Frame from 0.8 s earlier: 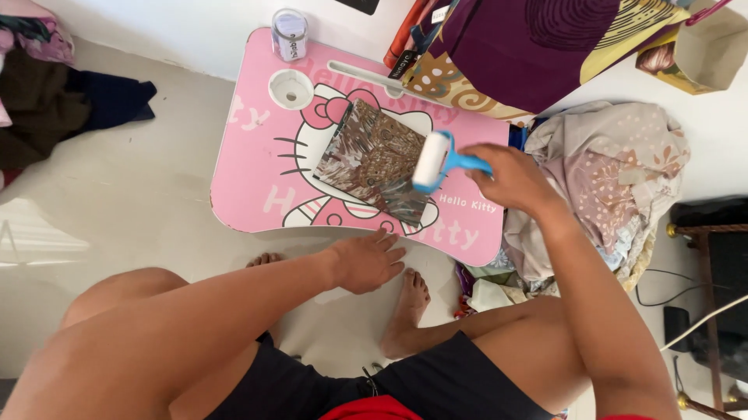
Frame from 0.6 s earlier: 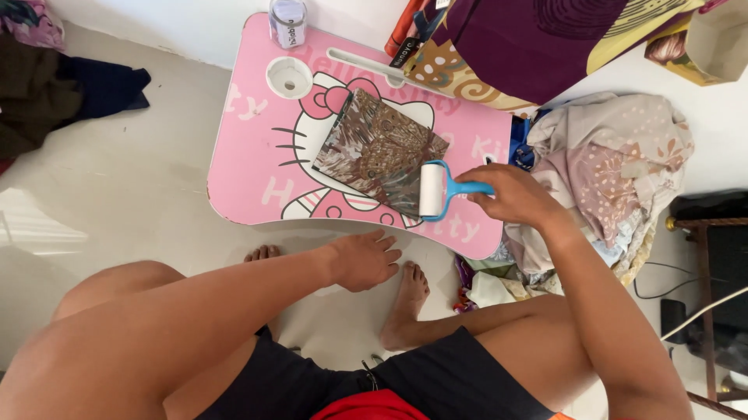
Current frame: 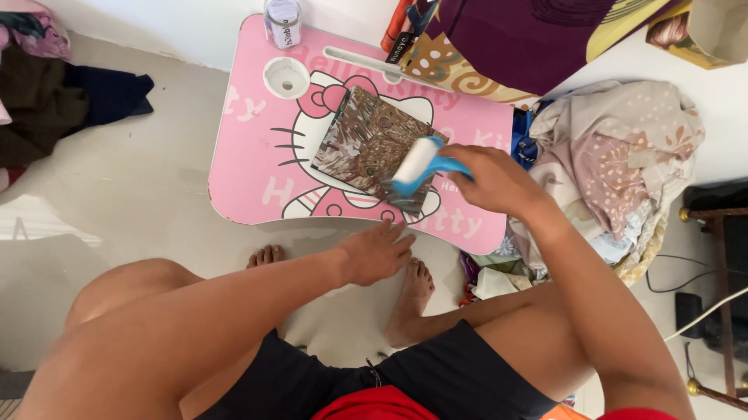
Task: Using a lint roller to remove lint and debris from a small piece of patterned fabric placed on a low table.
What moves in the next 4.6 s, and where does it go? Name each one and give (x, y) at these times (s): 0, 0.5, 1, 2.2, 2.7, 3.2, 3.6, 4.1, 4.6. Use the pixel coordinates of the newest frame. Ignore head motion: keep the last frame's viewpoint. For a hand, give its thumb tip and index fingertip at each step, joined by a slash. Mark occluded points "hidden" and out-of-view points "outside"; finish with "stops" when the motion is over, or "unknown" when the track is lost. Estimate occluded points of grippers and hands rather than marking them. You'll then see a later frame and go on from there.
blue-handled white lint roller: (425, 165) (417, 136) (428, 137) (417, 159) (360, 136) (413, 191) (343, 171) (449, 125) outside
left hand: (377, 267)/(403, 250) (373, 236)/(396, 219) (375, 234)/(399, 217) (380, 255)/(405, 243) (379, 262)/(403, 253) (372, 266)/(395, 256) (381, 271)/(404, 261) (378, 270)/(407, 248) (398, 250)/(451, 241)
right hand: (455, 176)/(439, 159) (437, 149)/(430, 135) (459, 139)/(443, 133) (447, 166)/(434, 152) (393, 144)/(376, 130) (446, 199)/(435, 187) (374, 183)/(364, 164) (483, 157)/(490, 127) outside

